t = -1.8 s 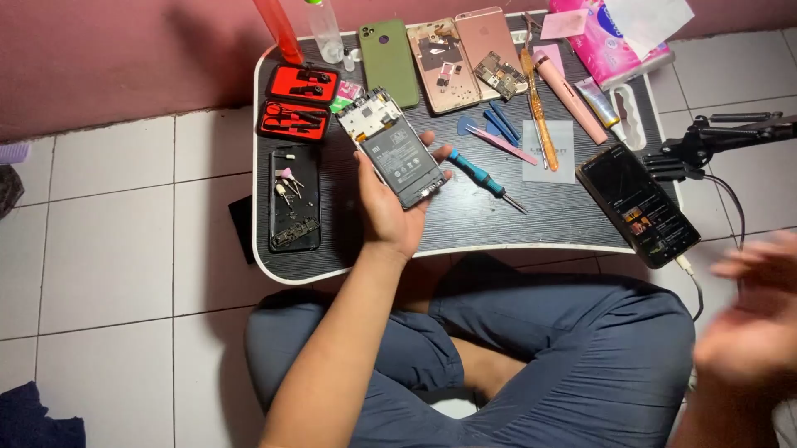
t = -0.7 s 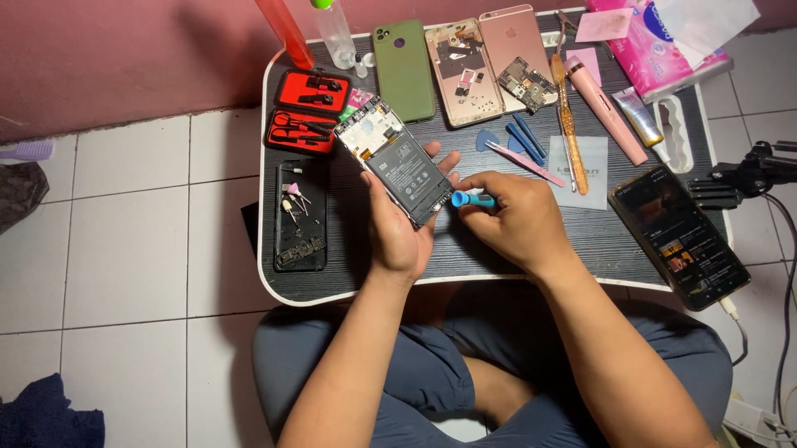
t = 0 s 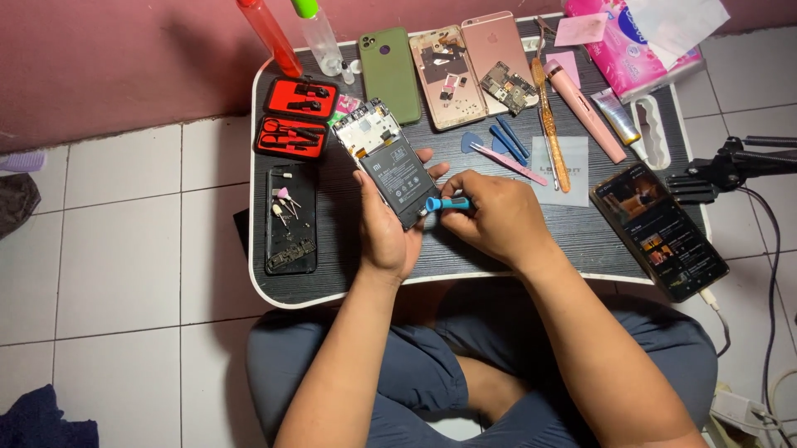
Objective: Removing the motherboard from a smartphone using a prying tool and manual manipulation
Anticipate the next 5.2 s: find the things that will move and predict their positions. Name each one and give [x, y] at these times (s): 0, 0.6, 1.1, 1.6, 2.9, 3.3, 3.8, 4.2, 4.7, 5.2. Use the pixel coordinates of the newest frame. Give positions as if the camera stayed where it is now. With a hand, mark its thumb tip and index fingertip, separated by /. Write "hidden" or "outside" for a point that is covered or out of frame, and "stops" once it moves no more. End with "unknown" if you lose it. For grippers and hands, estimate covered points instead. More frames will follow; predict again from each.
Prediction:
blue screwdriver: [453, 204] [567, 148] [505, 200] [510, 139] [492, 188] [482, 200] stops
pink tweezers: [509, 163] [509, 163] [509, 163] [509, 163] [509, 163] [509, 159] [504, 157] [529, 155] [465, 213] [454, 204]
left hand: [355, 176]/[399, 149] [344, 173]/[384, 143] [337, 172]/[378, 138] [334, 177]/[378, 142] [334, 172]/[384, 137] [330, 180]/[397, 141] [329, 184]/[399, 142] [329, 183]/[396, 141] [322, 186]/[383, 141] [331, 179]/[384, 138]
right hand: [443, 208]/[452, 194] [548, 157]/[528, 157] [510, 211]/[496, 184] [492, 145]/[490, 135] [484, 196]/[485, 170] [506, 169]/[512, 155] [504, 166]/[514, 160] [522, 169]/[521, 171] [464, 211]/[465, 202] [471, 205]/[461, 204]

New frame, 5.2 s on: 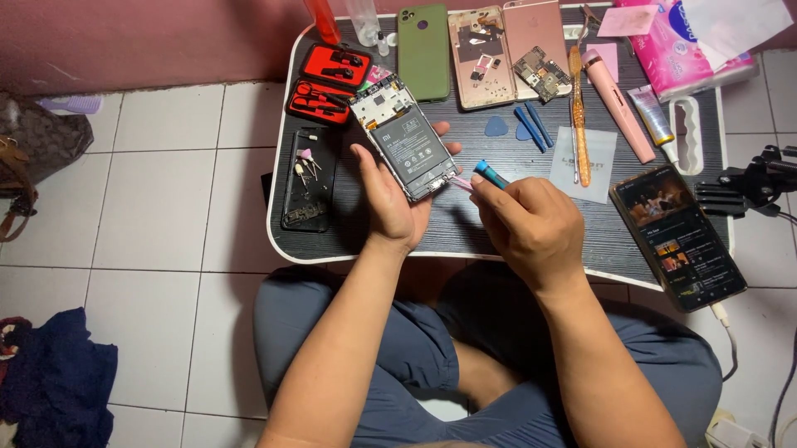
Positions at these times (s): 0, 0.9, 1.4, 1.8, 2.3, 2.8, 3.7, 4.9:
opened smartphone with exposed battery: [403, 138] [419, 145] [414, 143] [401, 139] [395, 142] [391, 144] [396, 143] [372, 156]
pink tweezers: [468, 185] [471, 184] [464, 184] [506, 175] [524, 180] stops
small black speaker module: [432, 184] [442, 186] [438, 185] [443, 199] [443, 199] [467, 223] [468, 190] [426, 45]
left hand: [354, 149]/[412, 115] [391, 139]/[447, 132] [402, 138]/[445, 131] [385, 132]/[431, 128] [364, 139]/[420, 127] [352, 145]/[404, 124] [352, 150]/[400, 119] [343, 164]/[385, 128]
right hand: [487, 190]/[477, 189] [497, 197]/[475, 183] [489, 194]/[471, 185] [513, 186]/[506, 169] [508, 202]/[511, 195] [480, 239]/[482, 216] [490, 201]/[472, 209] [461, 53]/[453, 53]

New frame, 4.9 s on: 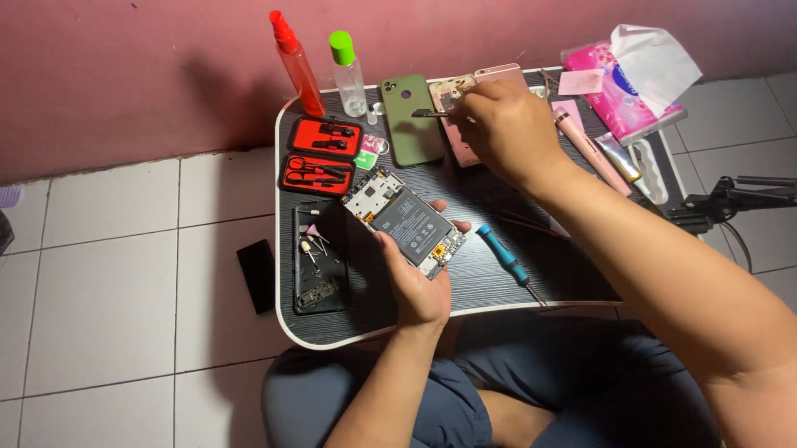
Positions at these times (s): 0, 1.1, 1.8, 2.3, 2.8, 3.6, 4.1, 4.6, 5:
opened smartphone with exposed battery: [403, 223] [406, 220] [412, 216] [410, 210] [413, 202] stops
blue screwdriver: [508, 260] [542, 198] [555, 202] stops
pink tweezers: [536, 224] [536, 224] [536, 224] [522, 219] [481, 224] [488, 224] stops
small black speaker module: [432, 113] [418, 134] stops
left hand: [378, 235]/[409, 194] [373, 235]/[406, 199] [386, 233]/[415, 197] [384, 227]/[403, 188] [389, 218]/[413, 183] stops
right hand: [465, 118]/[459, 118] [555, 210]/[553, 194] [532, 238]/[531, 241] [534, 220]/[541, 215] [498, 229]/[499, 222] [509, 231]/[505, 223] [505, 233]/[505, 227] [505, 233]/[506, 231] [507, 233]/[507, 234]

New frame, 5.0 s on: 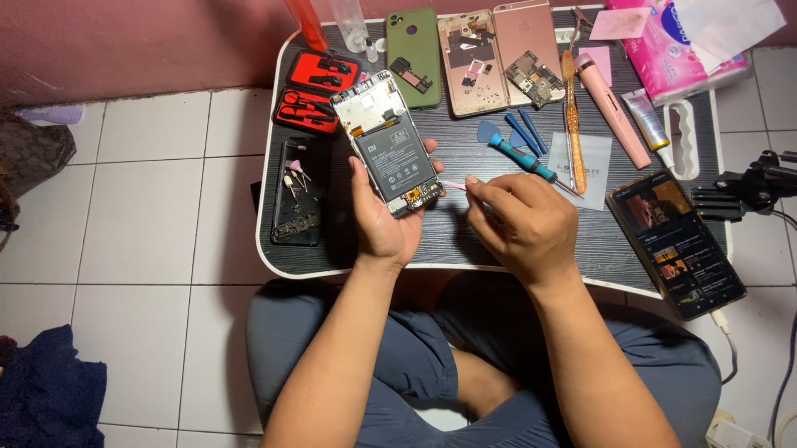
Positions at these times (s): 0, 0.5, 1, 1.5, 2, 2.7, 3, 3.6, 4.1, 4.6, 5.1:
opened smartphone with exposed battery: [387, 144] [388, 145] [388, 145] [389, 143] [426, 177] [469, 222] [467, 225] [467, 219] [468, 219] [466, 219] [464, 226]
pink tweezers: [463, 185] [467, 186] [468, 187] [489, 186] [509, 168] [539, 170] [499, 179] [487, 189] [491, 189] [481, 191] [478, 194]
left hand: [352, 161]/[395, 131] [350, 161]/[395, 132] [349, 161]/[397, 132] [357, 159]/[387, 125] [399, 194]/[434, 184] [466, 195]/[484, 186] [458, 180]/[487, 146] [457, 180]/[481, 147] [458, 178]/[479, 143] [454, 175]/[477, 139] [444, 167]/[481, 153]
right hand: [472, 190]/[472, 191] [474, 191]/[475, 188] [474, 191]/[476, 186] [485, 187]/[483, 177] [500, 172]/[491, 189] [535, 170]/[546, 142] [507, 185]/[509, 179] [492, 193]/[497, 190] [490, 192]/[499, 190] [483, 196]/[491, 197] [483, 196]/[491, 197]

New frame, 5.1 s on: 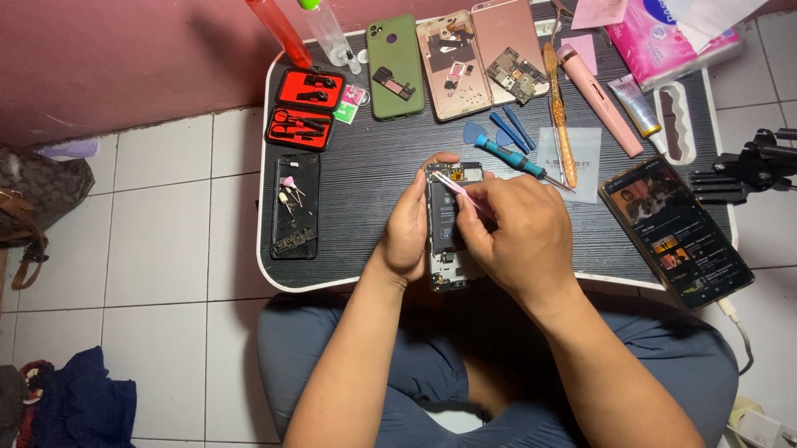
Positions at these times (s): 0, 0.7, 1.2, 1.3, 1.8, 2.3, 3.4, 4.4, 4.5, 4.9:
opened smartphone with exposed battery: [450, 225] [412, 197] [470, 173] [482, 165] [475, 152] [432, 132] stops
pink tweezers: [462, 193] [495, 187] [532, 146] [542, 135] [551, 130] [474, 199] [462, 196] stops
left hand: [423, 170]/[460, 152] [359, 209]/[359, 182] [409, 207]/[404, 168] [414, 184]/[403, 144] [449, 193]/[430, 134] [429, 181]/[390, 139] stops
right hand: [463, 195]/[471, 195] [502, 187]/[493, 200] [539, 157]/[529, 167] [551, 145]/[538, 154] [562, 137]/[550, 143] [469, 199]/[472, 196] [463, 203]/[469, 198] stops

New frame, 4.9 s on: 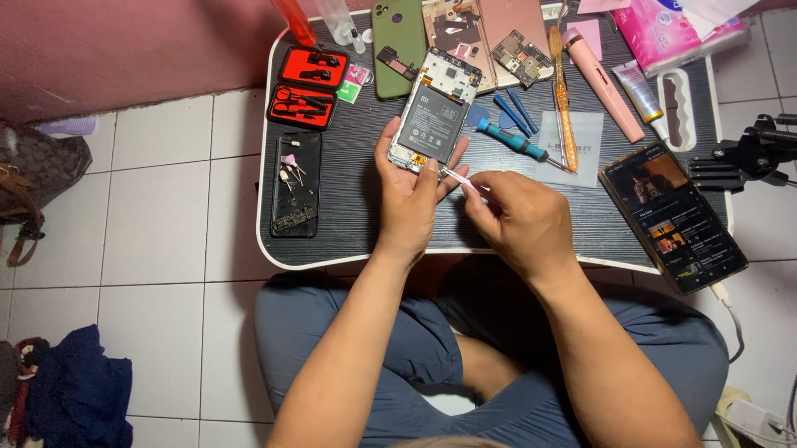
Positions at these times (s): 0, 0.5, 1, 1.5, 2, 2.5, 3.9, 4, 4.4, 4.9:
opened smartphone with exposed battery: [435, 113] [435, 115] [438, 113] [435, 115] [436, 113] [435, 117] [428, 117] [429, 115] [416, 106] [391, 133]
pink tweezers: [466, 182] [467, 184] [466, 187] [465, 185] [465, 183] [464, 184] [480, 180] [472, 180] [487, 168] [473, 165]
left hand: [435, 165]/[396, 121] [434, 167]/[394, 122] [436, 166]/[395, 122] [433, 165]/[392, 121] [433, 166]/[393, 121] [433, 166]/[393, 122] [428, 158]/[391, 120] [429, 158]/[393, 121] [416, 156]/[379, 117] [413, 162]/[396, 113]
right hand: [465, 187]/[471, 185] [465, 189]/[470, 187] [464, 189]/[472, 189] [462, 190]/[471, 190] [464, 188]/[471, 186] [461, 185]/[467, 185] [472, 180]/[476, 181] [470, 182]/[475, 184] [495, 170]/[492, 179] [482, 166]/[479, 164]

